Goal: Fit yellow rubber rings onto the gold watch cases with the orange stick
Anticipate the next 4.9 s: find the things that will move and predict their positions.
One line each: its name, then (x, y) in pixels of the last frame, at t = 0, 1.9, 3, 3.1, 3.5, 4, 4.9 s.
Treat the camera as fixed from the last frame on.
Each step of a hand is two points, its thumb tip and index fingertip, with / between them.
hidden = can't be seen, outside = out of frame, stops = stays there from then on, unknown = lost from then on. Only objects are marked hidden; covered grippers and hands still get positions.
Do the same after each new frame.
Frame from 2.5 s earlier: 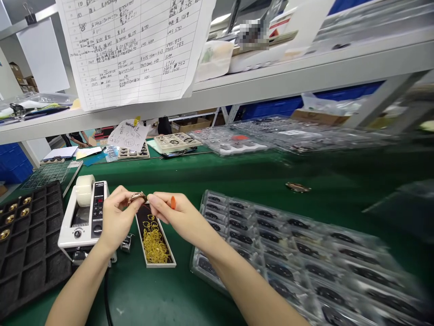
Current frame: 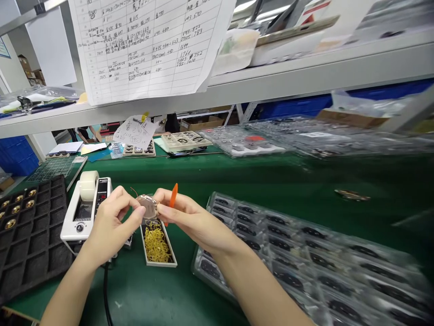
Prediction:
orange stick: (173, 198) (179, 180) (192, 220) (196, 224) (187, 225) (201, 232) (207, 230)
gold watch case: (147, 206) (173, 191) (188, 189) stops
gold watch case: hidden hidden (132, 200) (133, 198) (132, 197) (144, 203) (141, 211)
right hand: (155, 205)/(160, 216) (167, 179)/(168, 189) (159, 212)/(150, 215) (158, 211)/(149, 213) (157, 215)/(148, 220) (167, 213)/(155, 212) (181, 213)/(164, 215)

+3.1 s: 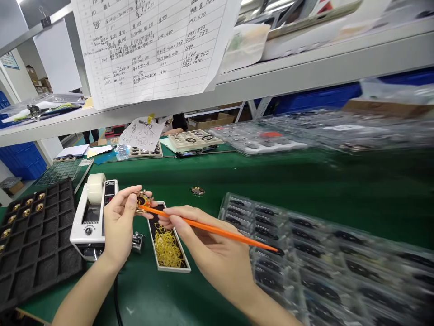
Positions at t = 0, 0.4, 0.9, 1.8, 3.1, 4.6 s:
orange stick: (210, 228) (201, 229) (217, 237) (224, 235) (175, 213) (220, 187)
gold watch case: (142, 201) (141, 201) (154, 206) (150, 215) (158, 203) (159, 206)
left hand: (136, 192)/(142, 188) (138, 194)/(142, 184) (151, 202)/(151, 189) (160, 209)/(158, 206) (154, 207)/(159, 193) (158, 208)/(158, 195)
right hand: (169, 215)/(160, 217) (168, 218)/(158, 224) (178, 217)/(166, 216) (193, 216)/(175, 218) (163, 209)/(165, 220) (205, 189)/(201, 197)

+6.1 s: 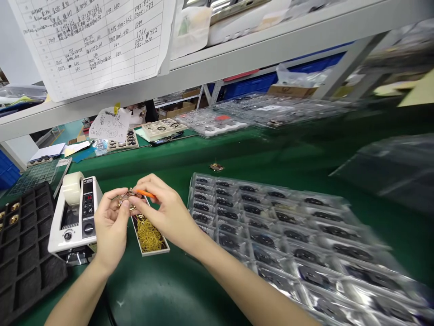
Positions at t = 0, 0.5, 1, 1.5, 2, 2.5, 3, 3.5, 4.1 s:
orange stick: (147, 195) (178, 251) (157, 222) (156, 225) (156, 227) (156, 224) (163, 230) (161, 224) (159, 208)
gold watch case: (128, 198) (126, 201) (129, 207) (128, 207) (128, 206) (127, 205) (123, 209) (124, 207) (132, 207)
left hand: (131, 197)/(127, 191) (131, 199)/(129, 202) (133, 205)/(132, 194) (131, 208)/(134, 198) (130, 208)/(134, 199) (131, 205)/(130, 205) (131, 210)/(125, 210) (133, 206)/(129, 211) (123, 213)/(133, 197)
right hand: (134, 196)/(134, 199) (143, 205)/(138, 205) (137, 202)/(132, 205) (138, 203)/(133, 206) (138, 203)/(132, 206) (136, 202)/(133, 206) (135, 211)/(137, 219) (132, 207)/(142, 220) (129, 205)/(140, 218)

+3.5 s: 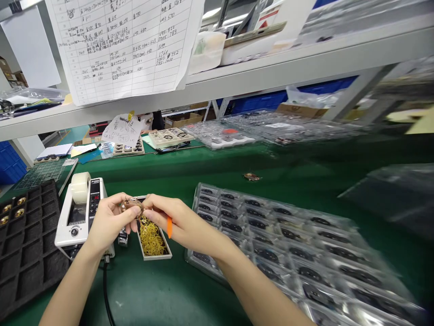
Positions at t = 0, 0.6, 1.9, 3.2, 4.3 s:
orange stick: (170, 225) (170, 210) (173, 200) stops
gold watch case: (134, 206) (142, 207) (144, 207) (147, 213) (147, 213)
left hand: (142, 206)/(138, 211) (132, 212)/(142, 198) (112, 225)/(109, 242) (140, 212)/(139, 227) (140, 213)/(139, 226)
right hand: (142, 207)/(150, 220) (141, 204)/(149, 218) (151, 205)/(154, 211) (155, 208)/(161, 217) (156, 209)/(161, 218)

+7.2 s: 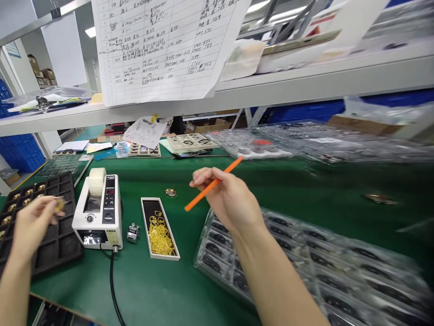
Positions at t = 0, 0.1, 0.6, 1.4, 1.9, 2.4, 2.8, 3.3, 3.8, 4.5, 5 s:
orange stick: (214, 184) (233, 192) (209, 199) (226, 210) (206, 209) (199, 213) (226, 214) (250, 209) (175, 207) (188, 212) (182, 212)
gold watch case: hidden (105, 208) (149, 186) (144, 187) (151, 191) (151, 192) (149, 192) (150, 205) (154, 201) (159, 199) (162, 208)
right hand: (212, 166)/(203, 186) (225, 170)/(206, 194) (189, 193)/(174, 195) (192, 204)/(181, 200) (178, 198)/(171, 197) (176, 202)/(165, 196) (191, 200)/(178, 195) (224, 198)/(194, 195) (166, 199)/(161, 201) (168, 199)/(168, 207) (171, 199)/(169, 206)

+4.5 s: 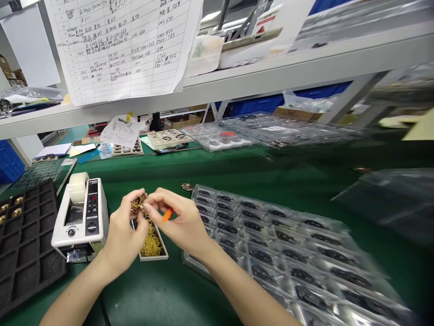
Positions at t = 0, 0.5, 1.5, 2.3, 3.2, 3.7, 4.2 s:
orange stick: (167, 215) (162, 215) (246, 183) (289, 235) (167, 251) (198, 221) (175, 200)
gold watch case: (138, 204) (143, 212) (96, 183) (99, 188) (120, 196) (126, 201) (135, 204)
dark round watch disc: hidden hidden hidden hidden (135, 211) (143, 202) (136, 204)
left hand: (142, 213)/(144, 194) (145, 218)/(152, 194) (108, 189)/(97, 171) (111, 194)/(103, 175) (123, 204)/(126, 183) (128, 208)/(131, 187) (138, 212)/(142, 190)
right hand: (147, 202)/(148, 211) (150, 202)/(148, 210) (243, 192)/(242, 195) (281, 228)/(288, 242) (145, 213)/(137, 218) (155, 201)/(150, 209) (142, 199)/(144, 211)

